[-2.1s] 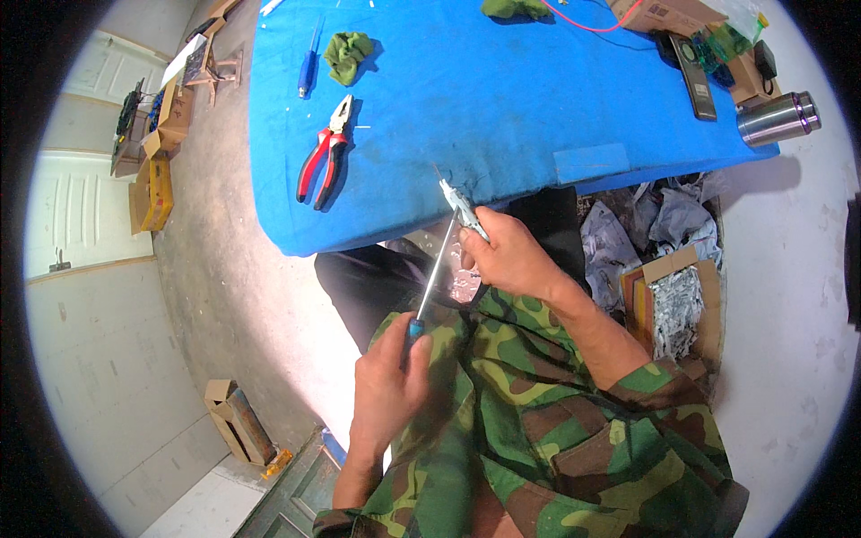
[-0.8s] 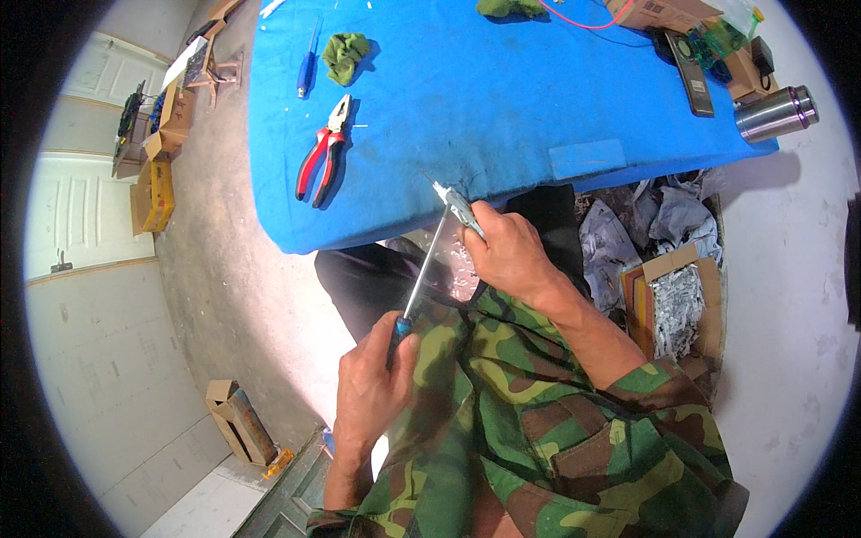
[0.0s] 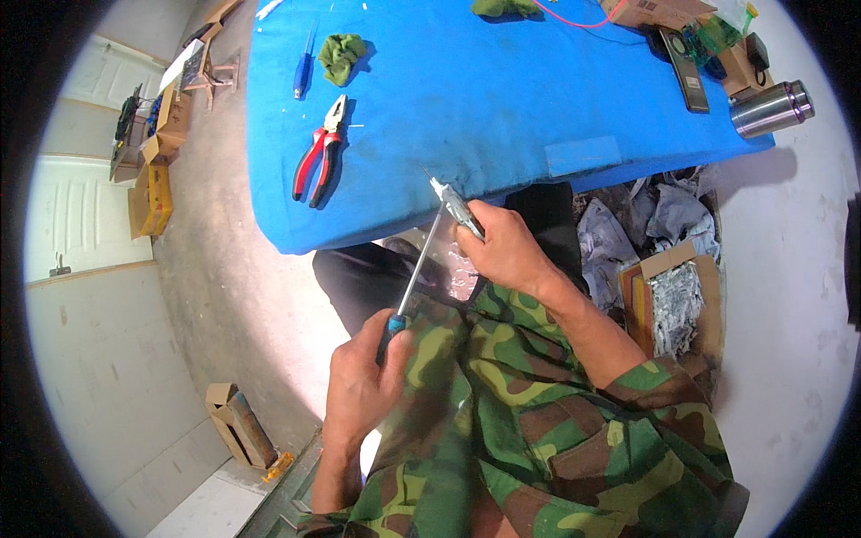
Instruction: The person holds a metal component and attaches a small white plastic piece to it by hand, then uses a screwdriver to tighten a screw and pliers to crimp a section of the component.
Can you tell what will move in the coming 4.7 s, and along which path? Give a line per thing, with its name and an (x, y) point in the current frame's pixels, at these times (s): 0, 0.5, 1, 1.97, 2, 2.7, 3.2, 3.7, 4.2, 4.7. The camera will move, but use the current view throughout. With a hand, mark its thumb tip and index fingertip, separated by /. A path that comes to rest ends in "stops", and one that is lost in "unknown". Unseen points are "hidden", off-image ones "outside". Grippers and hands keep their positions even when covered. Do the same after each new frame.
teal-handled long screwdriver: (400, 315) (401, 319) (401, 317) (379, 306) (380, 306) (385, 334) (387, 326) (389, 315) (395, 305) (391, 306)
left hand: (407, 336)/(399, 318) (404, 335)/(403, 327) (401, 331)/(407, 324) (382, 334)/(369, 314) (382, 334)/(369, 313) (393, 355)/(382, 336) (389, 354)/(379, 322) (382, 352)/(375, 317) stops
right hand: (457, 228)/(467, 233) (457, 231)/(471, 236) (461, 235)/(473, 229) (470, 234)/(478, 222) (469, 234)/(478, 221) (473, 241)/(468, 225) (480, 230)/(470, 216) (479, 223)/(478, 208) (475, 223)/(479, 208) (481, 212)/(489, 195)

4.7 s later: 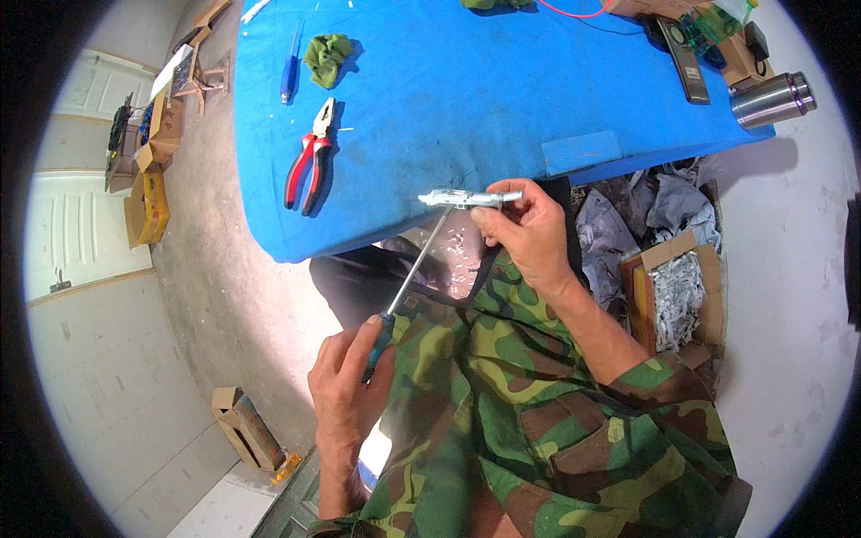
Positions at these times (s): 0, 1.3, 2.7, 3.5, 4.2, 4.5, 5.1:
silver metal component with white plastic part: (465, 199) (461, 199) (455, 198) (449, 209) (509, 178) (505, 209) (504, 169)
teal-handled long screwdriver: (389, 313) (320, 245) (375, 300) (321, 247) (260, 245) (254, 206) (279, 191)
left hand: (385, 354)/(377, 320) (300, 269)/(299, 231) (369, 336)/(355, 304) (290, 280)/(291, 234) (258, 276)/(244, 246) (256, 226)/(247, 216) (264, 204)/(270, 207)
right hand: (477, 214)/(485, 196) (476, 219)/(480, 190) (471, 209)/(475, 195) (460, 232)/(469, 204) (532, 185)/(530, 174) (532, 212)/(525, 197) (534, 166)/(529, 148)

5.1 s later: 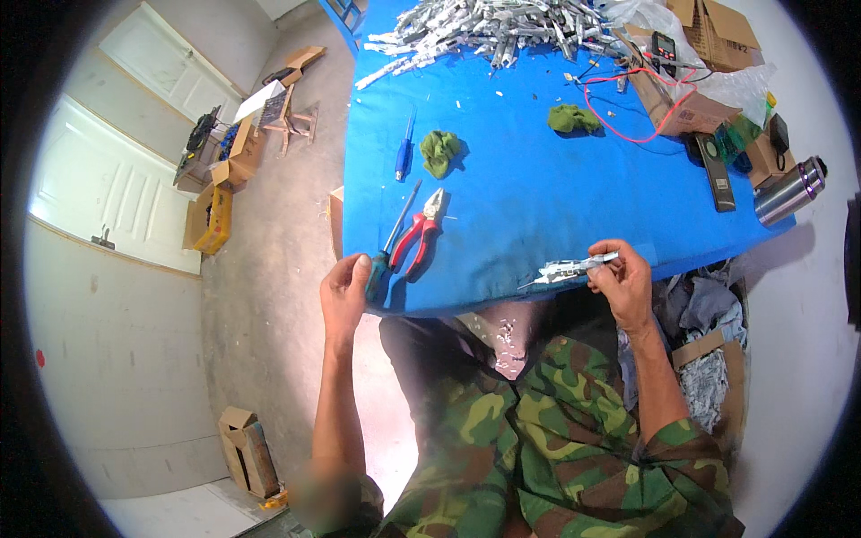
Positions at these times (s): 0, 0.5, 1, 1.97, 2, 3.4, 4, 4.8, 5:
silver metal component with white plastic part: (569, 269) (545, 249) (543, 254) (538, 259) (539, 258) (579, 189) (568, 199) (551, 243) (547, 247)
left hand: (366, 258)/(365, 262) (351, 253)/(361, 263) (371, 214)/(363, 221) (416, 181)/(397, 175) (410, 194)/(392, 189) (409, 414)/(406, 406) (380, 425)/(374, 414) (467, 358)/(466, 351) (495, 336)/(485, 321)
right hand: (592, 268)/(590, 254) (565, 232)/(563, 232) (563, 241)/(560, 237) (558, 246)/(557, 241) (558, 245)/(557, 240) (590, 175)/(589, 176) (583, 186)/(582, 177) (571, 227)/(562, 216) (567, 233)/(559, 220)

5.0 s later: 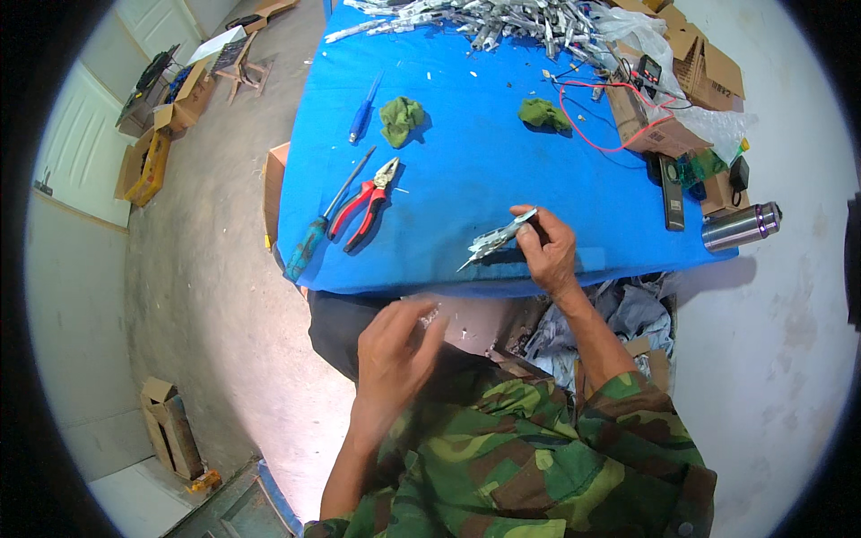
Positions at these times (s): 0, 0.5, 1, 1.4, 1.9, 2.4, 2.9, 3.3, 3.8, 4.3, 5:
silver metal component with white plastic part: (499, 237) (482, 291) (460, 312) (447, 317) (440, 325) (444, 333) (442, 337) (437, 334) (442, 337) (445, 335) (451, 339)
left hand: (440, 323)/(431, 306) (477, 315)/(472, 297) (455, 332)/(452, 315) (448, 338)/(445, 314) (433, 347)/(432, 321) (421, 356)/(430, 326) (421, 359)/(429, 332) (441, 367)/(432, 336) (425, 337)/(422, 332) (425, 330)/(424, 337) (416, 323)/(434, 330)
right hand: (522, 226)/(515, 211) (497, 287)/(489, 270) (451, 359)/(452, 317) (452, 347)/(446, 320) (452, 354)/(435, 338) (463, 357)/(447, 354) (458, 359)/(438, 353) (444, 340)/(434, 333) (440, 349)/(441, 323) (446, 345)/(453, 337) (455, 331)/(451, 338)

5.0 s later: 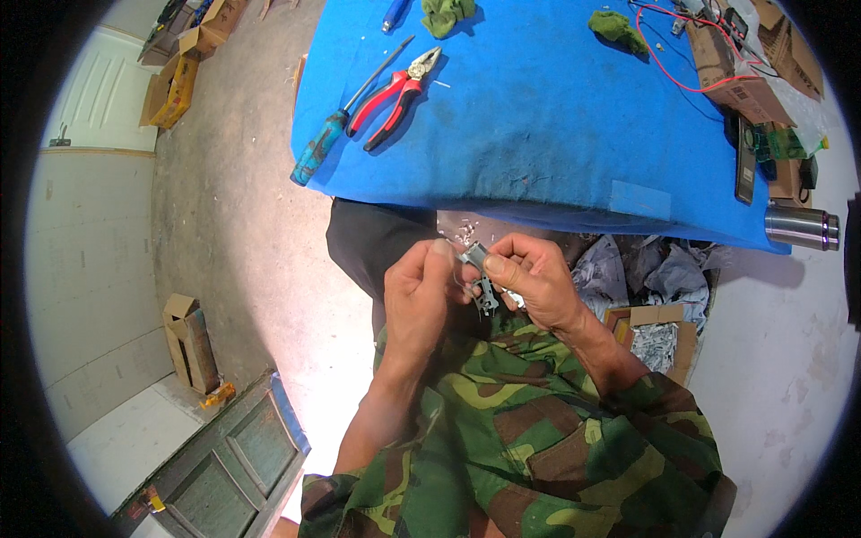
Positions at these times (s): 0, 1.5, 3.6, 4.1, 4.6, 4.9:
silver metal component with white plastic part: (482, 268) (540, 208) (470, 229) (456, 242) (447, 254) (449, 258)
red-handled pliers: (401, 89) (401, 89) (406, 303) (406, 306) stops
left hand: (442, 243)/(464, 254) (336, 151)/(314, 125) (423, 338)/(424, 298) (420, 340)/(417, 293) (405, 337)/(400, 281) (405, 340)/(401, 288)
right hand: (488, 259)/(482, 266) (552, 214)/(538, 212) (476, 239)/(475, 228) (467, 238)/(459, 238) (457, 259)/(454, 254) (458, 270)/(455, 262)

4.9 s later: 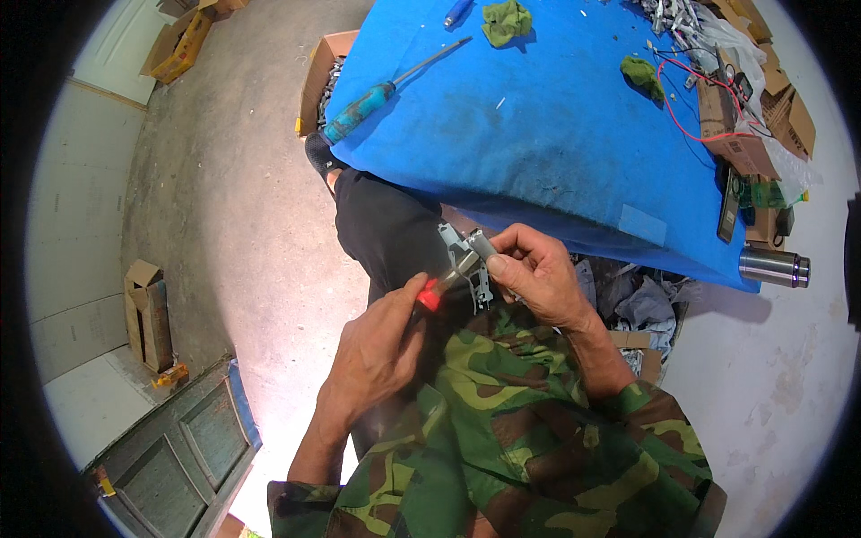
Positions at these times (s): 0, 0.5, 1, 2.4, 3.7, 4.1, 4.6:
silver metal component with white plastic part: (479, 250) (482, 254) (487, 252) (483, 245) (510, 256) (514, 270) (519, 282)
red-handled pliers: (432, 292) (432, 294) (428, 299) (431, 296) (444, 292) (446, 302) (454, 328)
left hand: (418, 330)/(424, 274) (419, 331)/(420, 279) (424, 335)/(418, 286) (421, 330)/(414, 278) (424, 321)/(427, 282) (415, 330)/(433, 289) (448, 348)/(454, 323)
right hand: (490, 263)/(482, 255) (493, 265)/(487, 255) (495, 264)/(490, 253) (486, 269)/(487, 249) (520, 248)/(525, 282) (528, 258)/(537, 297) (535, 263)/(530, 305)

